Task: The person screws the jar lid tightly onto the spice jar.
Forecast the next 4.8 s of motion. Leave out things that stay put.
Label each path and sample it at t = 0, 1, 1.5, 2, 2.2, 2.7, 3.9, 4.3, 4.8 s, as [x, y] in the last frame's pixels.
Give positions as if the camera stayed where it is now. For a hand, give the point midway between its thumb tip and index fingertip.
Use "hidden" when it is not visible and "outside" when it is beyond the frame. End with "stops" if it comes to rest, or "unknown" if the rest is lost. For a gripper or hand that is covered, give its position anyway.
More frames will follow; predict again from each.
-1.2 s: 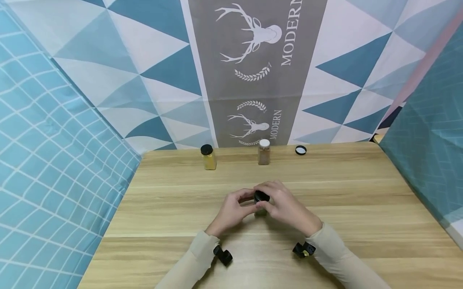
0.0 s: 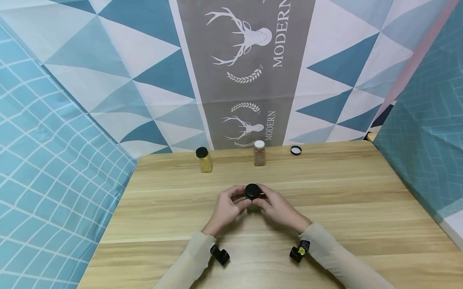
green spice jar with black lid: [253, 199] [245, 188] [243, 187] [241, 185] [240, 183] [239, 180] [238, 177] stops
left hand: [246, 196] [237, 186] [236, 184] [234, 181] [233, 179] [232, 177] [230, 174] stops
right hand: [247, 194] [239, 185] [237, 183] [236, 180] [236, 179] [235, 176] [234, 174] stops

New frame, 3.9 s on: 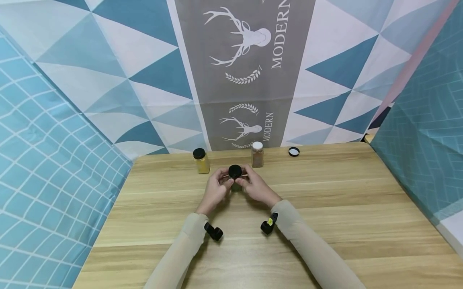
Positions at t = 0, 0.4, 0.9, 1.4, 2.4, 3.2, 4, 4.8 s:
green spice jar with black lid: [236, 179] [235, 178] [234, 176] [233, 173] [231, 167] [231, 162] stops
left hand: [228, 176] [227, 175] [226, 173] [225, 170] [223, 163] [223, 158] [222, 155] [218, 160]
right hand: [232, 176] [231, 175] [230, 173] [228, 170] [227, 163] [227, 158] [227, 155] [233, 165]

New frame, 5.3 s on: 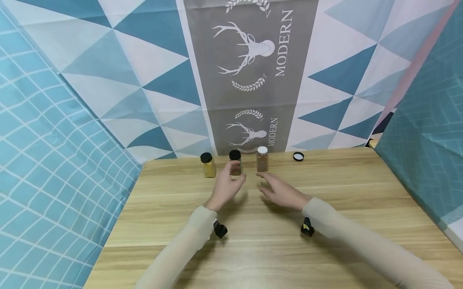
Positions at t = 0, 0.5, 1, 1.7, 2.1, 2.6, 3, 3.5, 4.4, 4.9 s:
brown spice jar with white top: [262, 159] [262, 159] [262, 159] [262, 159] [262, 159] [263, 161] [262, 167] [262, 175] [260, 187] [260, 189]
left hand: [239, 168] [253, 164] [254, 156] [251, 151] [254, 151] [257, 154] [256, 162] [256, 169] [255, 183] [255, 185]
right hand: [255, 182] [279, 182] [287, 161] [270, 152] [261, 152] [260, 155] [258, 164] [257, 171] [256, 185] [256, 187]

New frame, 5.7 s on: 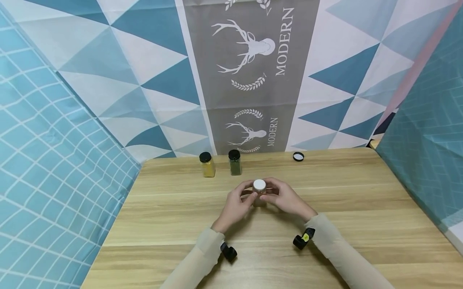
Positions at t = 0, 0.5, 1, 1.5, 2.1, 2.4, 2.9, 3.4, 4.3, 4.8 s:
brown spice jar with white top: [260, 193] [260, 195] [260, 197] [261, 201] [261, 202] stops
left hand: [253, 189] [253, 191] [254, 194] [255, 197] [258, 198] stops
right hand: [255, 191] [256, 194] [256, 196] [257, 200] [257, 201] [257, 202] [258, 204] [258, 204] [277, 178] [288, 166]

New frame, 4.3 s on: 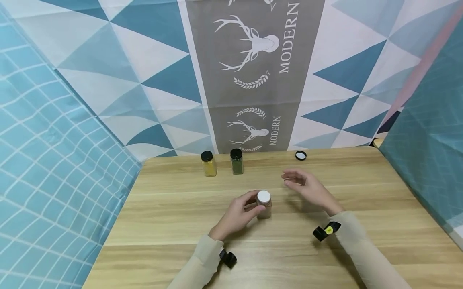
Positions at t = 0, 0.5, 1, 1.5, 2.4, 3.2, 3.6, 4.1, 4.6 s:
right hand: [280, 178] [291, 165] [306, 150] [301, 155] [300, 153] [299, 154] [297, 155] stops

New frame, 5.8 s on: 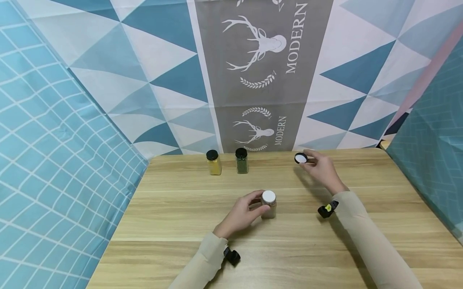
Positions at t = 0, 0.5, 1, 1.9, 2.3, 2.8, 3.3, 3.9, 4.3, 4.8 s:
black lid with white liner: [301, 158] [300, 160] [300, 163] [302, 168] [302, 170] [299, 173] [298, 174] [293, 179] [291, 181] [285, 187]
right hand: [300, 158] [299, 160] [298, 163] [301, 169] [300, 170] [298, 172] [297, 175] [292, 179] [288, 181] [282, 187]

